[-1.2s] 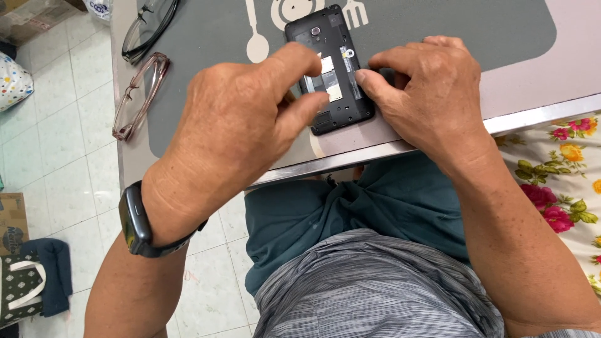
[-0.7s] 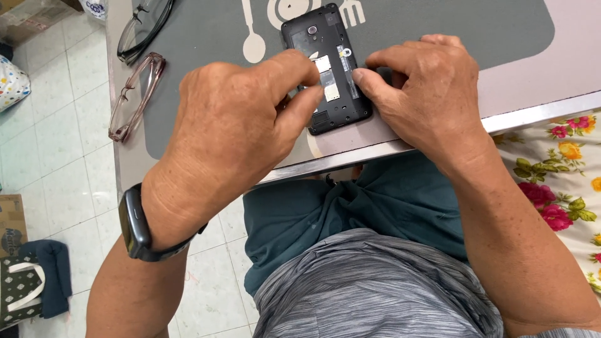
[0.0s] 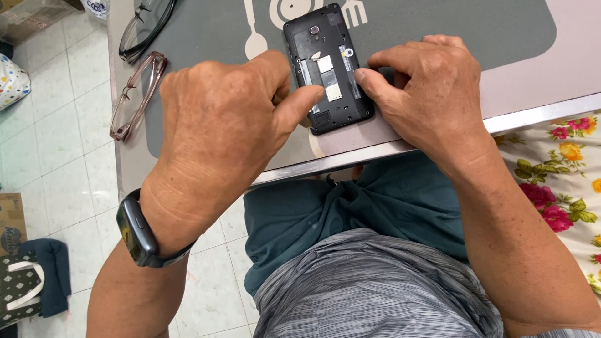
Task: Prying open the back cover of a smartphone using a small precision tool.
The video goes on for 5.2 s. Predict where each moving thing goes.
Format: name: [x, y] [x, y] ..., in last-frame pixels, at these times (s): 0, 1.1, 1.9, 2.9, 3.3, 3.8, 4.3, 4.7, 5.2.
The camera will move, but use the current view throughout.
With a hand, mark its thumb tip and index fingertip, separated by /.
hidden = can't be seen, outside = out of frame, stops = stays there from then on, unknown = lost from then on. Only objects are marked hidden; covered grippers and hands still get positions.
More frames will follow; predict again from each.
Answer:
small brass-colored precision tool: [305, 121] [309, 121] hidden hidden hidden [301, 118] [295, 114] [290, 111] [284, 107]
left hand: [318, 91]/[265, 105] [306, 89]/[298, 84] [297, 118]/[352, 74] [303, 118]/[322, 81] [293, 125]/[335, 81] [300, 121]/[351, 85] [295, 107]/[332, 64] [302, 109]/[333, 71] [294, 108]/[330, 70]

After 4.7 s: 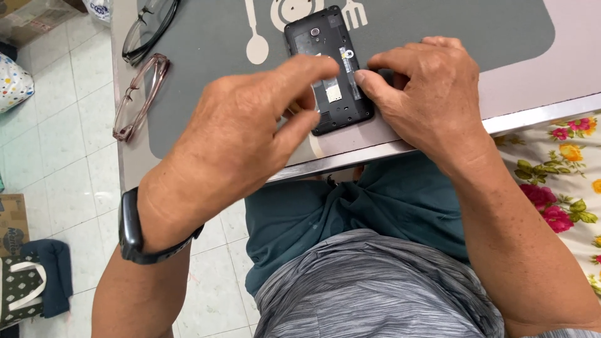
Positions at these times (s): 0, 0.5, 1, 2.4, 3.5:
small brass-colored precision tool: [292, 112] [286, 108] [286, 101] hidden hidden
left hand: [304, 111]/[334, 73] [296, 110]/[331, 73] [313, 112]/[318, 49] [325, 104]/[320, 92] [334, 118]/[337, 90]
right hand: [364, 71]/[371, 72] [364, 70]/[371, 72] [365, 69]/[371, 74] [365, 90]/[372, 77] [365, 86]/[370, 77]

